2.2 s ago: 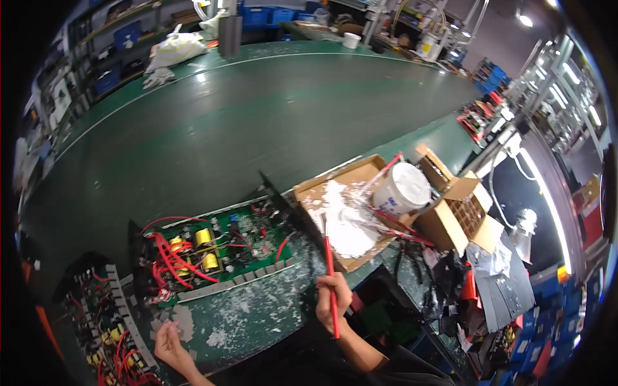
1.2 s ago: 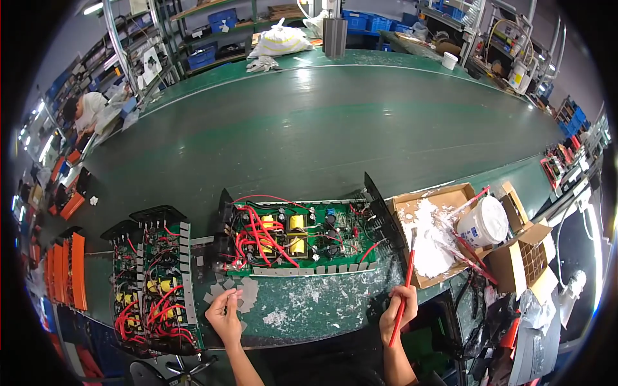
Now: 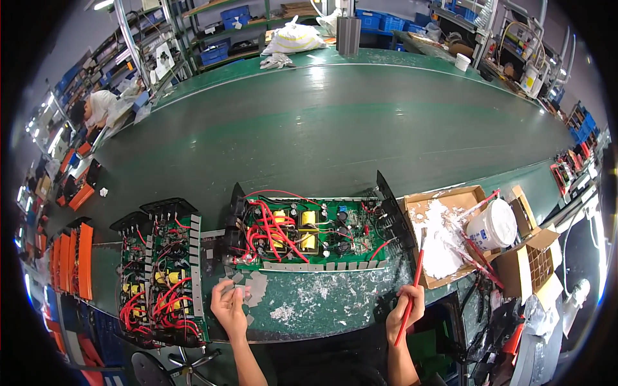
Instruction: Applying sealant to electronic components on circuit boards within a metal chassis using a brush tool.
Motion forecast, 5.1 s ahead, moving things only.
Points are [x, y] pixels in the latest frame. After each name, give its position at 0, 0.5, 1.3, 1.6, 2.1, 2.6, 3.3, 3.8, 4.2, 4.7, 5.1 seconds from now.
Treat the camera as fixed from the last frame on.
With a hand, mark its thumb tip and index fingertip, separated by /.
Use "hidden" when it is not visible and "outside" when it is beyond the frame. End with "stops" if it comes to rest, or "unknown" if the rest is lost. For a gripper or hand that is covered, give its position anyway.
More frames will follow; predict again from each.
red-handled brush: [415, 286] [416, 287] [417, 285] [418, 282] [426, 278] [425, 276] [427, 274] [429, 272] [421, 280] stops
left hand: [240, 289]/[238, 283] [239, 289]/[239, 285] [243, 290]/[236, 280] [239, 289]/[242, 284] [239, 289]/[234, 281] [247, 287]/[248, 281] [250, 288]/[246, 280] [247, 286]/[245, 279] [248, 288]/[250, 285] stops
right hand: [408, 292]/[404, 291] [408, 292]/[405, 290] [409, 291]/[405, 291] [409, 291]/[405, 289] [416, 292]/[414, 285] [416, 295]/[413, 282] [418, 288]/[417, 275] [424, 291]/[417, 284] [415, 290]/[412, 281] [416, 297]/[411, 285] [416, 291]/[412, 280]

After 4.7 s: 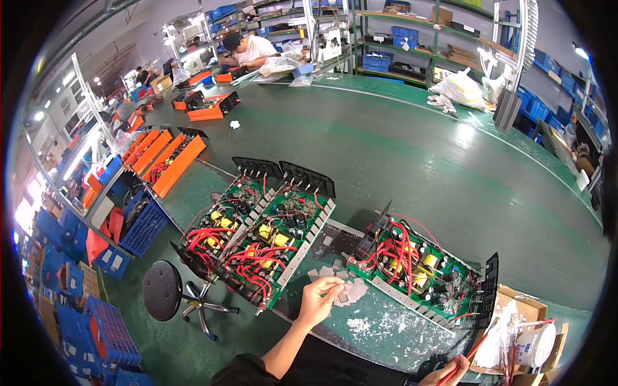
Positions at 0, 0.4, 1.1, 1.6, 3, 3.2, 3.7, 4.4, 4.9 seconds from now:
right hand: [450, 371]/[453, 359] [454, 366]/[458, 355] [447, 371]/[453, 359] [459, 362]/[460, 355] stops

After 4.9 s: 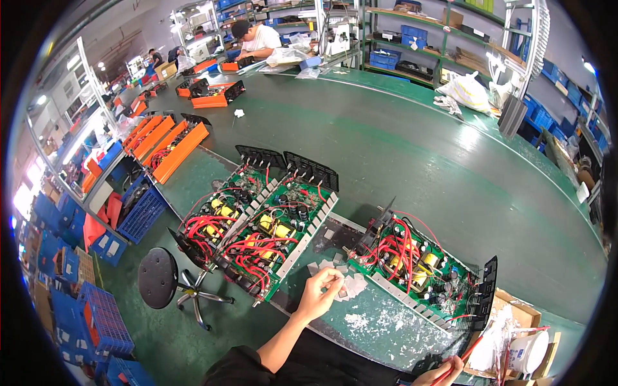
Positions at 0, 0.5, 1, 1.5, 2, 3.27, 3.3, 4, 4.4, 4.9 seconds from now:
red-handled brush: [463, 359] [463, 359] [462, 359] [462, 358] [463, 358] [456, 370] [458, 371] [488, 377] [443, 376] [420, 368]
left hand: [342, 281]/[342, 280] [342, 282]/[342, 280] [342, 281]/[342, 280] [343, 282]/[343, 280] [344, 282]/[344, 281] [332, 278]/[331, 276] [329, 277]/[329, 275] [317, 266]/[318, 261] [354, 294]/[356, 289] [365, 282]/[365, 280]
right hand: [453, 362]/[454, 356] [452, 362]/[454, 356] [452, 361]/[454, 356] [453, 361]/[454, 356] [453, 361]/[453, 356] [452, 372]/[456, 365] [452, 373]/[456, 366] outside outside/[447, 382] [433, 379]/[427, 374]

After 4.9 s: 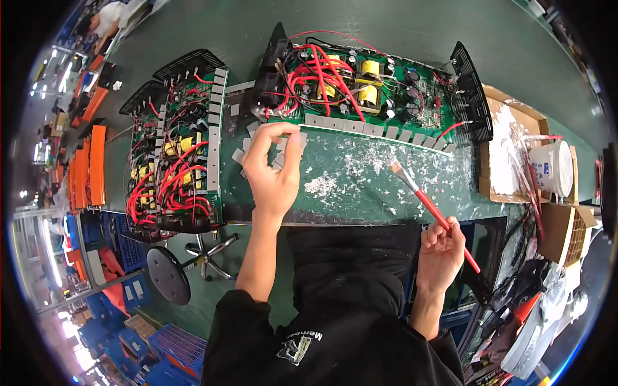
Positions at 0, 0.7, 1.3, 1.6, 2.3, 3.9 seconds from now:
red-handled brush: [436, 214] [436, 217] [449, 212] [480, 214] [517, 210] [495, 194]
left hand: [294, 135]/[292, 132] [359, 175]/[362, 150] [360, 176]/[362, 157] [358, 175]/[362, 161] [348, 170]/[352, 161] [345, 167]/[348, 160]
right hand: [459, 224]/[450, 221] [458, 226]/[448, 223] [468, 224]/[460, 218] [500, 239]/[489, 225] [524, 223]/[520, 202] [509, 248]/[500, 234]

